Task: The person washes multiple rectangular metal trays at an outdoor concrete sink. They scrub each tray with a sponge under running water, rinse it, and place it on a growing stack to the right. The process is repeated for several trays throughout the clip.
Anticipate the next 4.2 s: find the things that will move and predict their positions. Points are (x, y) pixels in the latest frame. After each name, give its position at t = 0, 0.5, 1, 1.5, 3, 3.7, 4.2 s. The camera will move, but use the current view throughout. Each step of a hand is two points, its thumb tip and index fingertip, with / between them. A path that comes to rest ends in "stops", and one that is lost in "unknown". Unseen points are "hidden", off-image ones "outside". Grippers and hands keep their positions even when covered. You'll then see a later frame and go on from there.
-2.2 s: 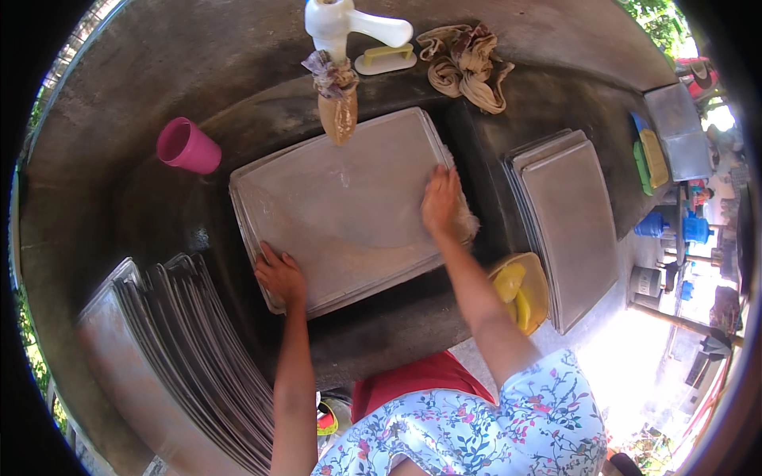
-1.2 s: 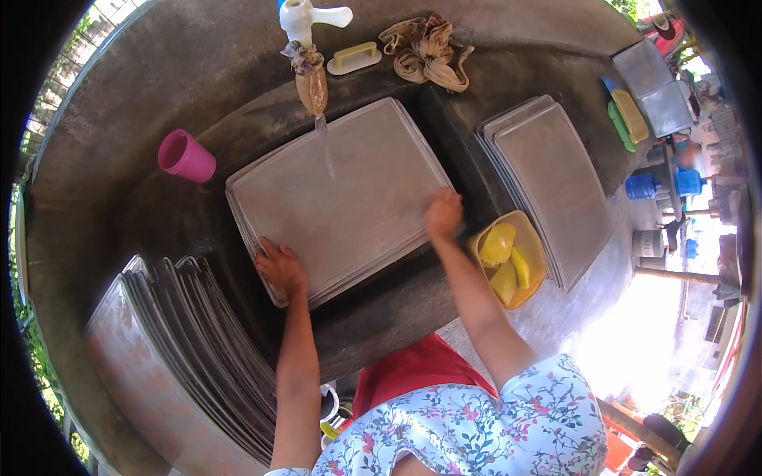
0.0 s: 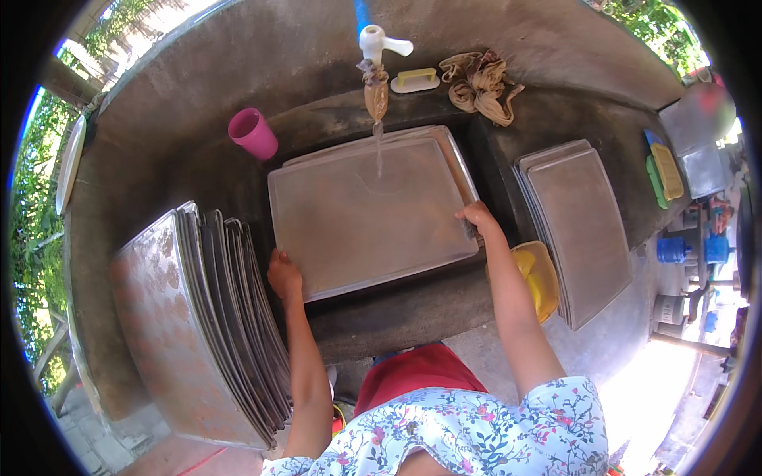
rectangular metal tray: (371, 215) (425, 232) (558, 223) (587, 222) (578, 221) stops
rectangular metal tray: (450, 161) (450, 161) (450, 161) (450, 161) (391, 212) (393, 205) (394, 205)
steel wool scrubber: (472, 228) (531, 255) (575, 317) (579, 294) hidden hidden hidden
left hand: (284, 253)/(280, 252) (319, 261)/(311, 262) (491, 166)/(481, 154) (510, 190)/(513, 176) (319, 245)/(309, 226) (323, 241)/(312, 224) (325, 239)/(314, 224)
right hand: (456, 215)/(462, 213) (516, 230)/(526, 210) (587, 302)/(601, 297) (581, 274)/(595, 276) (361, 167)/(365, 156) (337, 210)/(332, 195) (362, 208)/(356, 196)

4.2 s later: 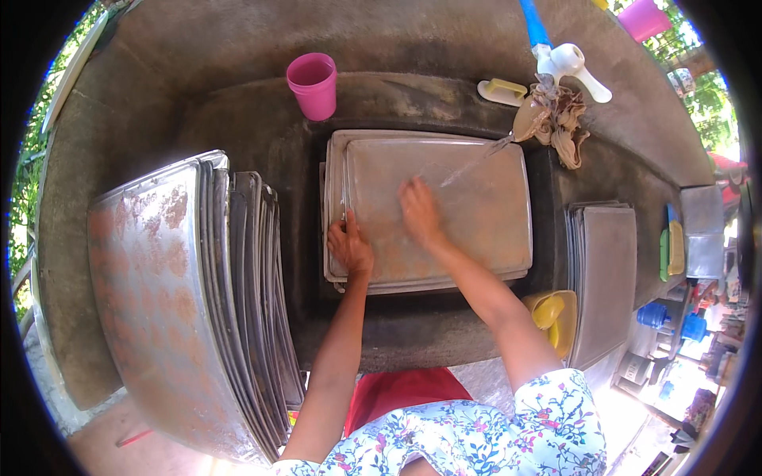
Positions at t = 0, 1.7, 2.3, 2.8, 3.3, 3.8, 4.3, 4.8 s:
left hand: (357, 229)/(351, 210) (350, 210)/(345, 214) (351, 225)/(347, 212) (347, 229)/(343, 208) (344, 229)/(338, 209) (343, 230)/(338, 209) (346, 225)/(339, 204) (346, 223)/(339, 203)
right hand: (407, 205)/(403, 190) (388, 267)/(385, 262) (449, 213)/(450, 203) (499, 195)/(509, 184) (505, 208)/(524, 198) (466, 175)/(470, 164) (486, 243)/(486, 241) (511, 250)/(516, 247)

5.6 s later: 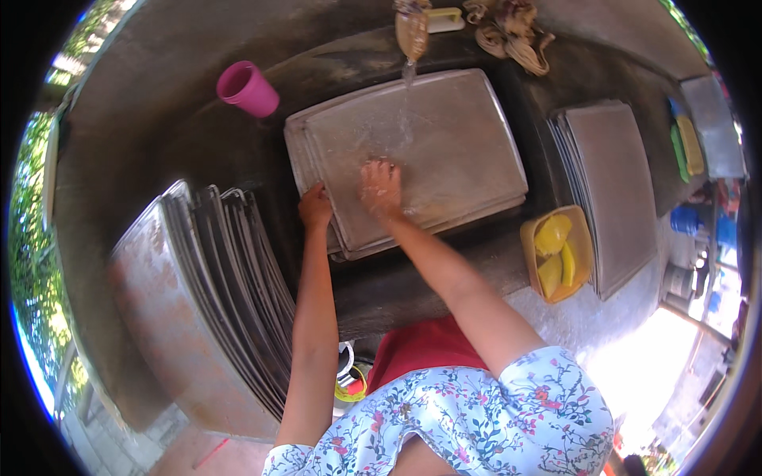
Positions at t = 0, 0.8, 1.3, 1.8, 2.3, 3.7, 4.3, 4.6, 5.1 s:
rectangular metal tray: (413, 157) (421, 152) (425, 155) (466, 128) (597, 163) (604, 181) stops
rectangular metal tray: hidden hidden (313, 173) (313, 173) (313, 173) (388, 153) (389, 150) stops
steel wool scrubber: hidden hidden (512, 163) (569, 141) (622, 243) hidden hidden hidden hidden
left hand: (322, 192)/(321, 184) (350, 210)/(338, 193) (347, 208)/(336, 199) (355, 184)/(346, 193) (462, 100)/(439, 95) (344, 200)/(333, 188) (346, 205)/(334, 190) stops
right hand: (367, 185)/(370, 169) (345, 143)/(341, 132) (512, 141)/(520, 134) (553, 113)/(552, 105) (630, 220)/(633, 222) (409, 162)/(404, 148) (427, 136)/(435, 113) (340, 128)/(342, 104) (344, 119)/(347, 115)

